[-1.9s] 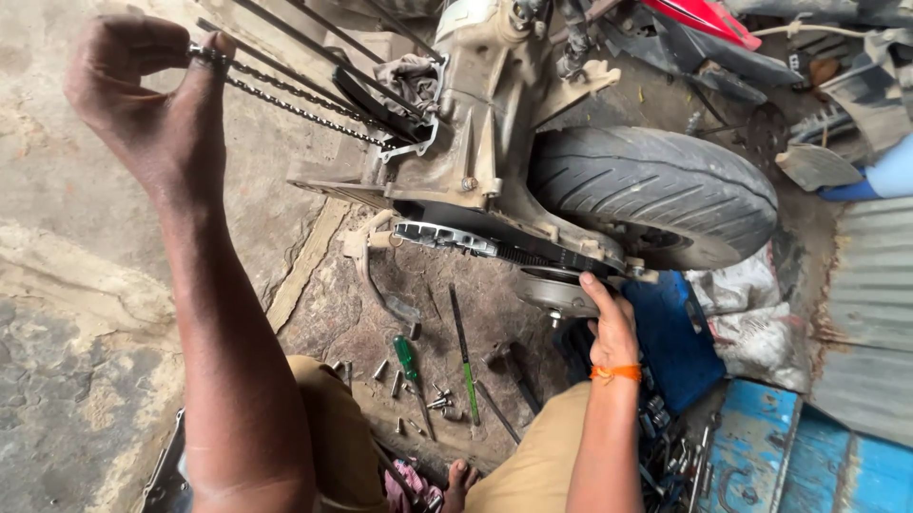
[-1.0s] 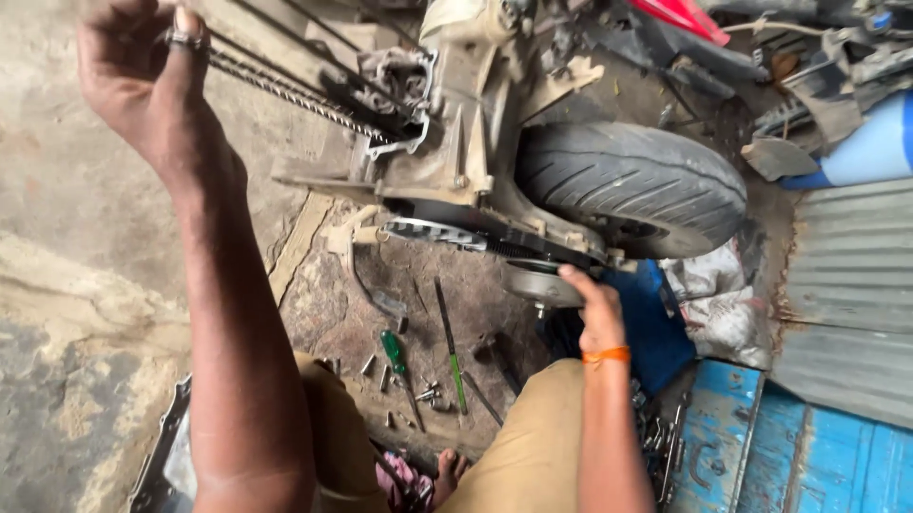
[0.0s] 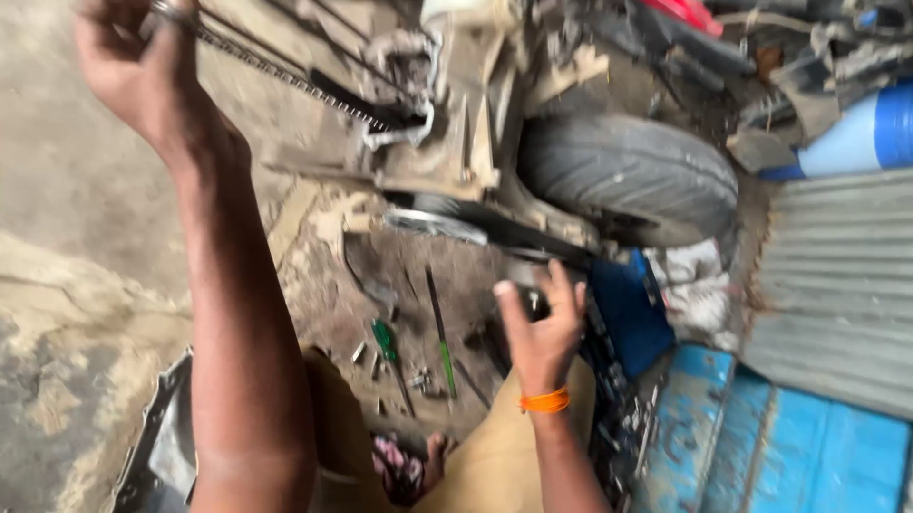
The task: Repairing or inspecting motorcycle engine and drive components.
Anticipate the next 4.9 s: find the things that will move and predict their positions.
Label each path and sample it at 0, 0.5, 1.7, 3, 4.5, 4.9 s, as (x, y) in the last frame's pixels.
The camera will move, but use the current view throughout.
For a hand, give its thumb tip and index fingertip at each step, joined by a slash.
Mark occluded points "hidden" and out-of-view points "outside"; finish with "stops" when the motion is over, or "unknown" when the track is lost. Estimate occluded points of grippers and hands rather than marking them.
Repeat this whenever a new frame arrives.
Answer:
round metal clutch drum: (539, 274) (545, 271) (547, 271) (560, 257) stops
left hand: outside (195, 29)/outside (207, 40)/outside (222, 62)/(179, 17) (205, 44)/(161, 1) (202, 21)/outside
right hand: (496, 295)/(573, 265) (587, 262)/(569, 254) (561, 260)/(559, 260) (469, 243)/(469, 234) (397, 215)/(493, 216) (468, 237)/(415, 237)

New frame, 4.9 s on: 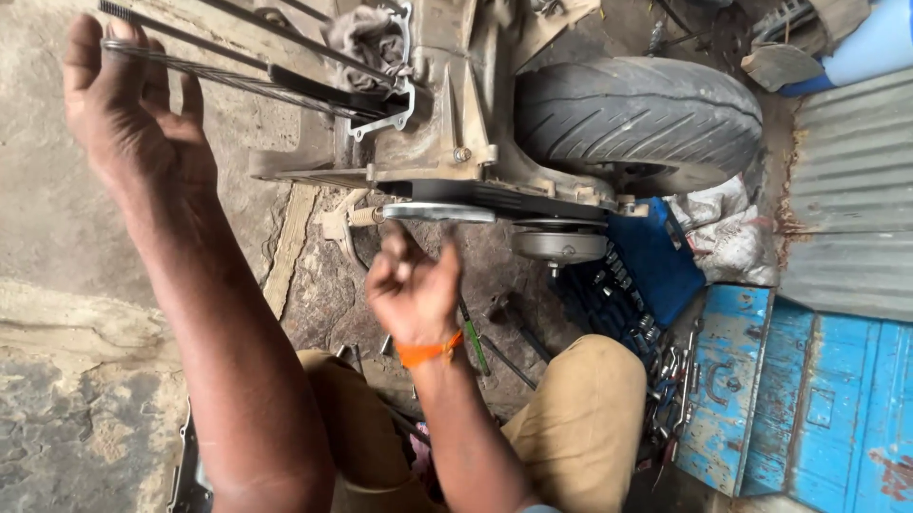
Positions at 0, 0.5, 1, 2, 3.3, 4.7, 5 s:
left hand: (133, 42)/(82, 23) (143, 51)/(79, 24) (152, 59)/(86, 22) (168, 72)/(114, 34) (146, 63)/(102, 29) (145, 53)/(116, 26) (139, 48)/(131, 32)
right hand: (460, 233)/(404, 241) (501, 224)/(466, 217) (388, 260)/(433, 235) (493, 229)/(453, 223) (491, 208)/(441, 207) (365, 302)/(376, 270) (346, 300)/(396, 256)

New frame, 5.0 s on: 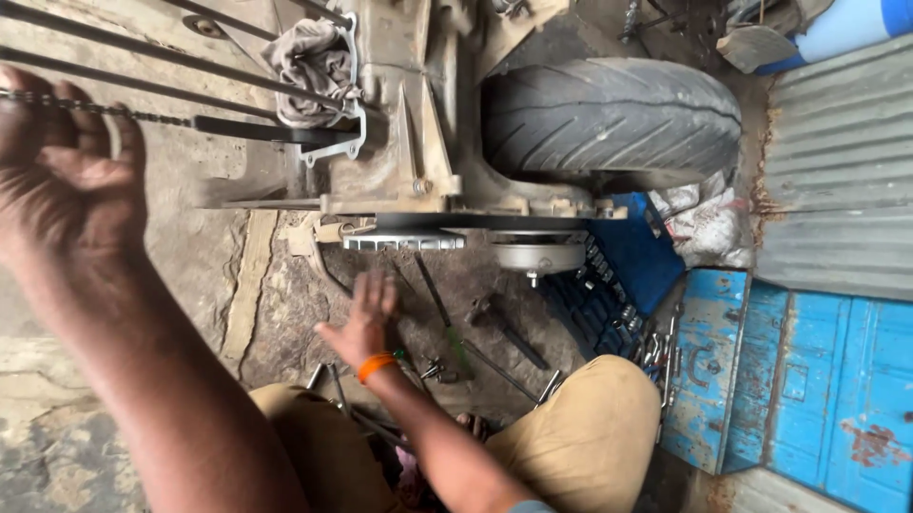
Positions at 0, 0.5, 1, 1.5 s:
metal timing chain: (143, 117) (152, 121) (155, 135) (156, 135)
left hand: (19, 93)/(15, 69) (11, 97)/(17, 79) (44, 118)/(11, 96) (52, 126)/outside

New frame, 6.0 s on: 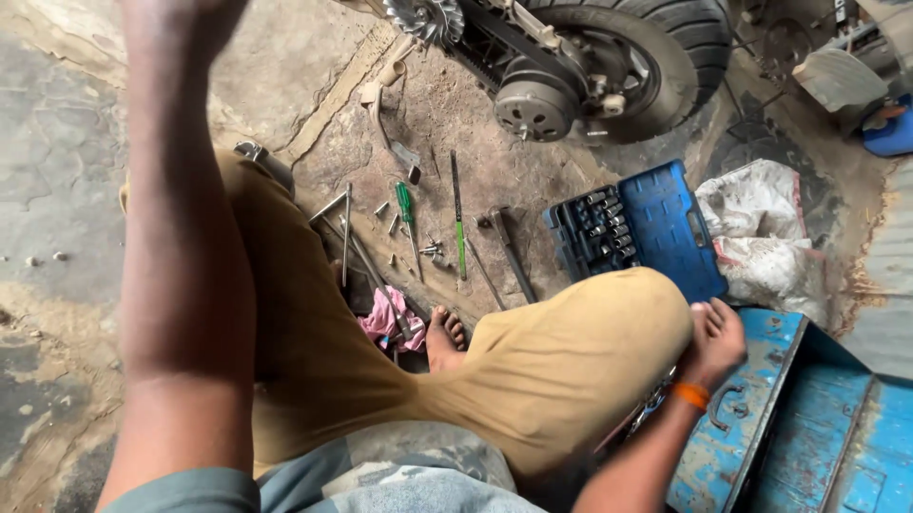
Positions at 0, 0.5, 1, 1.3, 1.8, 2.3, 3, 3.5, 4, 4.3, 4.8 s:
dark metal transmission cover: (257, 164) (257, 164) (257, 164) (257, 164) (173, 234) (165, 225) (224, 145) (214, 98) stops
green and black hacksaw blade: (458, 215) (458, 215) (458, 215) (458, 215) (458, 215) (458, 215) (458, 215) (460, 215) (459, 201) (456, 178) (471, 150)
right hand: (702, 306)/(715, 301) (728, 355)/(745, 348) (521, 209)/(528, 187) (442, 231)/(445, 208) (434, 242)/(437, 222) (434, 245)/(439, 225) (436, 235)/(439, 215) (455, 213)/(464, 212) (449, 187)/(460, 187) (454, 137)/(452, 142) (467, 126)/(472, 98)

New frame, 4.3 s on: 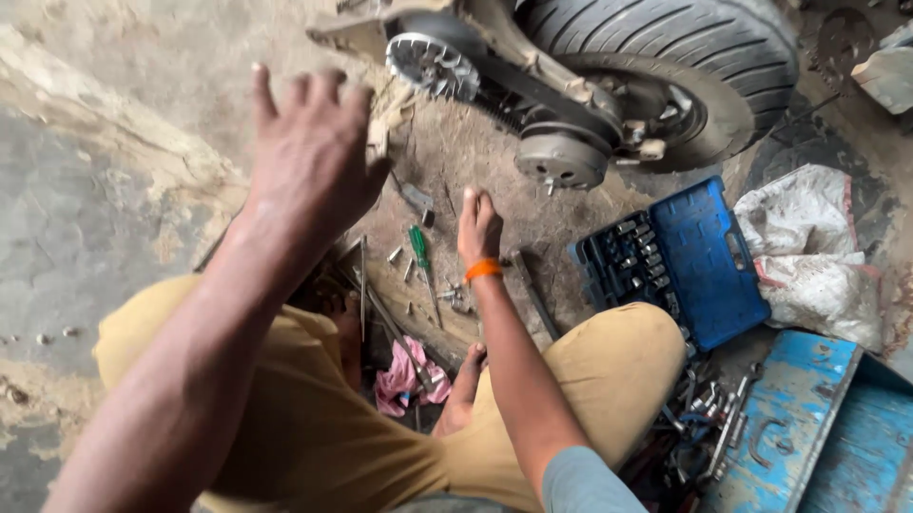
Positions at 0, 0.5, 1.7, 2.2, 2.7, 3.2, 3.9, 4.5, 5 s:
green and black hacksaw blade: (472, 214) (487, 185) (473, 190) (463, 218) (460, 233) (459, 231) (467, 212) (474, 195) (471, 202)
left hand: (389, 158)/(358, 96) (387, 213)/(365, 167) (390, 216)/(362, 174) (387, 215)/(362, 169) (401, 148)/(410, 107) (447, 71)/outside (424, 48)/outside (445, 57)/outside (440, 56)/outside
right hand: (473, 190)/(471, 193) (486, 179)/(491, 148) (472, 165)/(475, 144) (455, 171)/(457, 154) (444, 173)/(449, 151) (448, 171)/(451, 143) (455, 172)/(455, 138) (470, 164)/(477, 129) (464, 166)/(469, 132)

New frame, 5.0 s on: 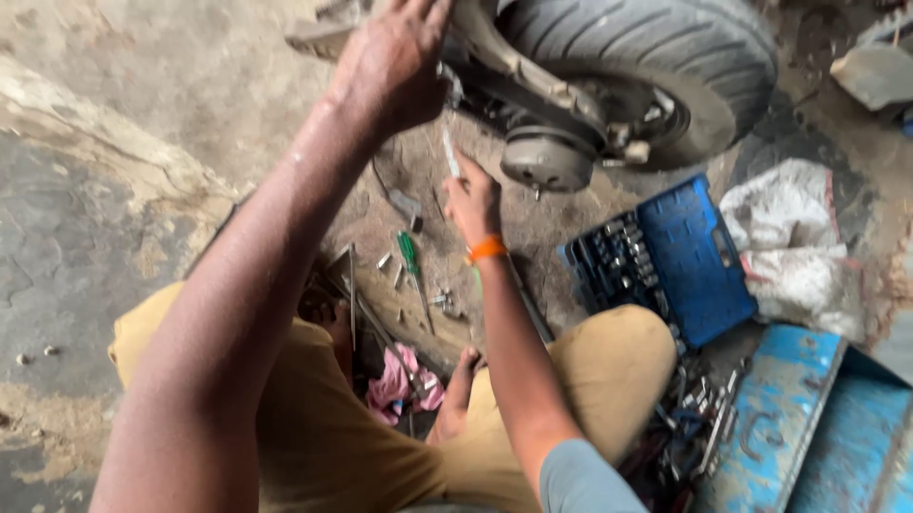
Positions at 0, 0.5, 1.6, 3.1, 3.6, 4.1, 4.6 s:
green and black hacksaw blade: (462, 207) (468, 225) (439, 214) (442, 233) (418, 216) (445, 218) (471, 220)
left hand: (427, 71)/outside (410, 72)/(440, 0) (407, 84)/(436, 12) (414, 88)/(441, 8) (417, 90)/outside (424, 82)/outside (421, 85)/outside
right hand: (455, 175)/(458, 141) (470, 189)/(487, 162) (447, 180)/(462, 154) (438, 171)/(444, 143) (411, 176)/(415, 145) (373, 173)/(376, 162) (481, 188)/(494, 169)

